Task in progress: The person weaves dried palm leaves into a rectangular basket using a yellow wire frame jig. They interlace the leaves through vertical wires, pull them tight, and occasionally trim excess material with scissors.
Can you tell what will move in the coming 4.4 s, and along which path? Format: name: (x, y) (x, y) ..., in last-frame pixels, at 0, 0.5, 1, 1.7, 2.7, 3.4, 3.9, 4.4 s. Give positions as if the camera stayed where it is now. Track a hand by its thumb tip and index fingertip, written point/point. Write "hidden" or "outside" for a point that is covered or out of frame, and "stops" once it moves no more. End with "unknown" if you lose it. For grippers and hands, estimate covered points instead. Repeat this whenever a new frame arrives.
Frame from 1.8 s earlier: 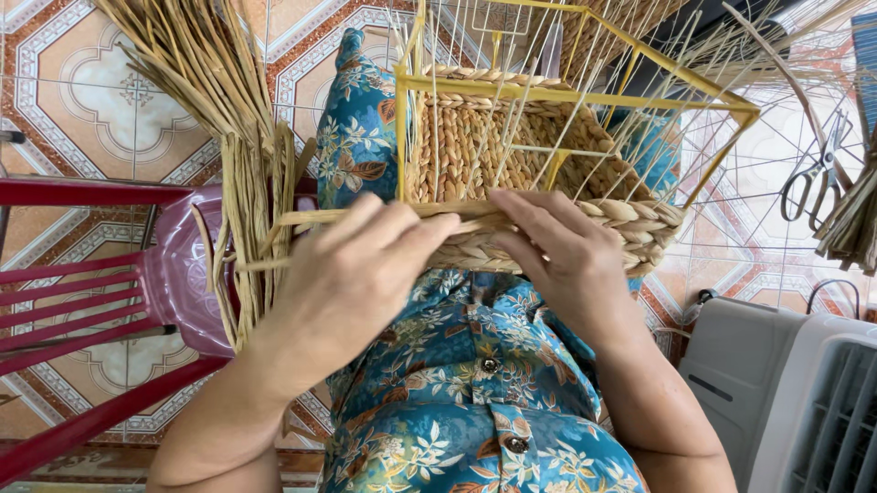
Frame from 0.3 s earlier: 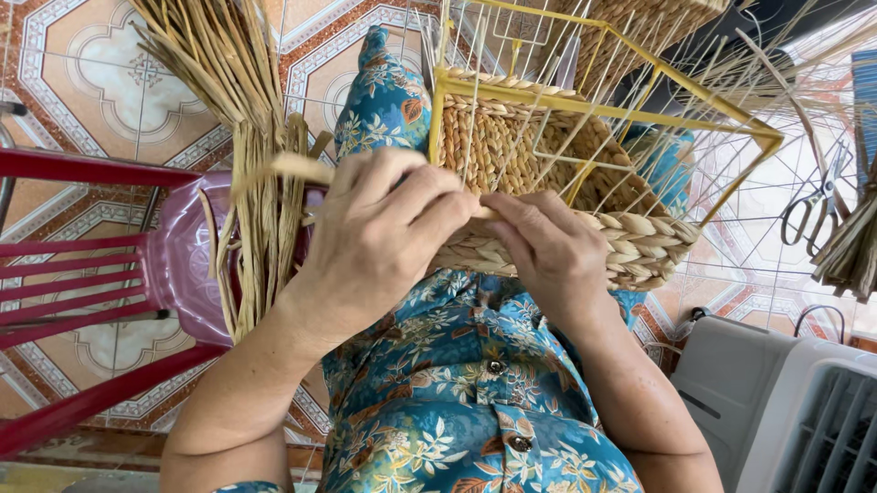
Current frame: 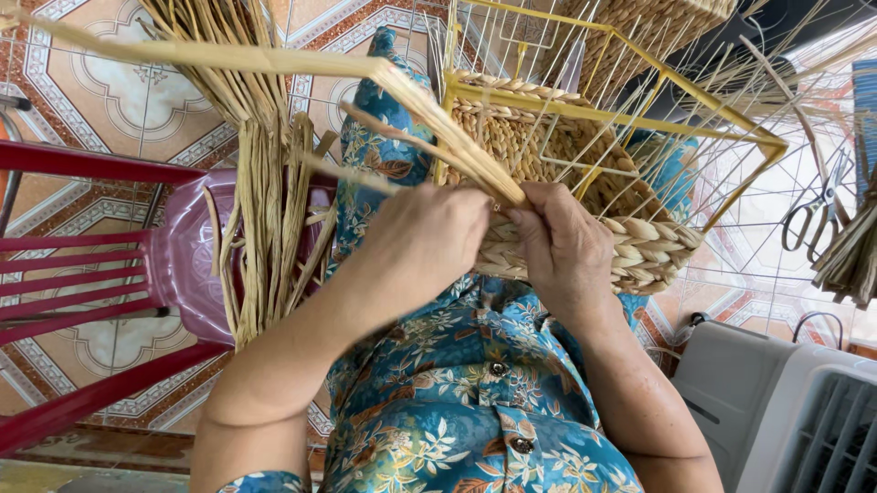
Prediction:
long dried palm leaf strand: (363, 68) (302, 180) (313, 219) (321, 168) (391, 200) (361, 74) (330, 143) (316, 152)
left hand: (506, 207)/(498, 207) (486, 241)/(484, 206) (451, 238)/(458, 198) (466, 236)/(445, 205) (401, 218)/(364, 175) (451, 249)/(434, 217) (425, 231)/(419, 213) (429, 229)/(406, 207)
right hand: (519, 210)/(525, 198) (509, 208)/(503, 182) (512, 192)/(522, 179) (484, 202)/(487, 189) (489, 184)/(499, 167) (471, 205)/(489, 183) (482, 207)/(472, 182) (464, 208)/(470, 181)

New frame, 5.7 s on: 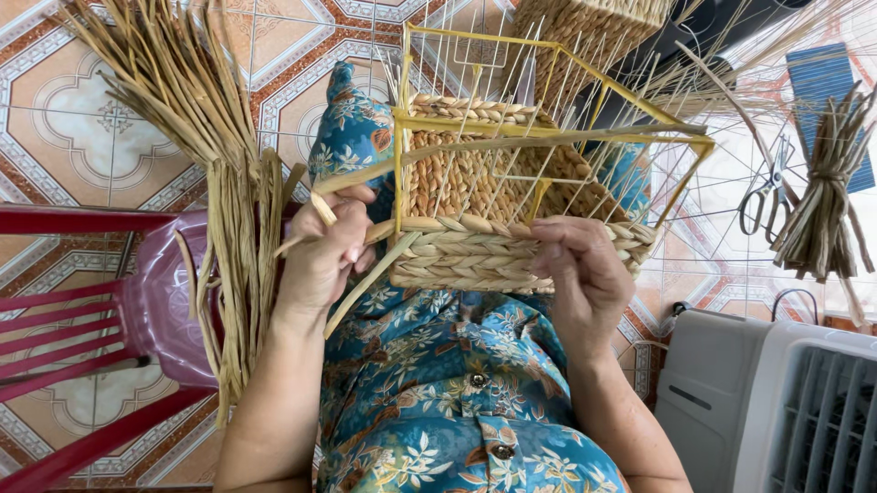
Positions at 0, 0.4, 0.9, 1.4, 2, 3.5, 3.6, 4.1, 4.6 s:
woven basket on yellow wire frame: (521, 185) (515, 176) (503, 182) (506, 182) (566, 175) (460, 180) (464, 178) (456, 170) (450, 171)
long dried palm leaf strand: (384, 167) (259, 173) (287, 197) (262, 217) (412, 186) (515, 333) (521, 335) (592, 348) (582, 342)
left hand: (343, 205)/(354, 201) (202, 193)/(216, 189) (214, 191)/(255, 202) (386, 252)/(382, 220) (387, 180)/(397, 179) (536, 227)/(543, 221) (579, 224)/(582, 220) (631, 224)/(629, 200) (551, 215)/(553, 197)
right hand: (552, 240)/(540, 230) (548, 235)/(542, 221) (428, 230)/(414, 204) (427, 227)/(417, 212) (474, 203)/(481, 203) (615, 197)/(618, 184) (614, 198)/(620, 187) (612, 201)/(611, 192) (622, 209)/(637, 191)

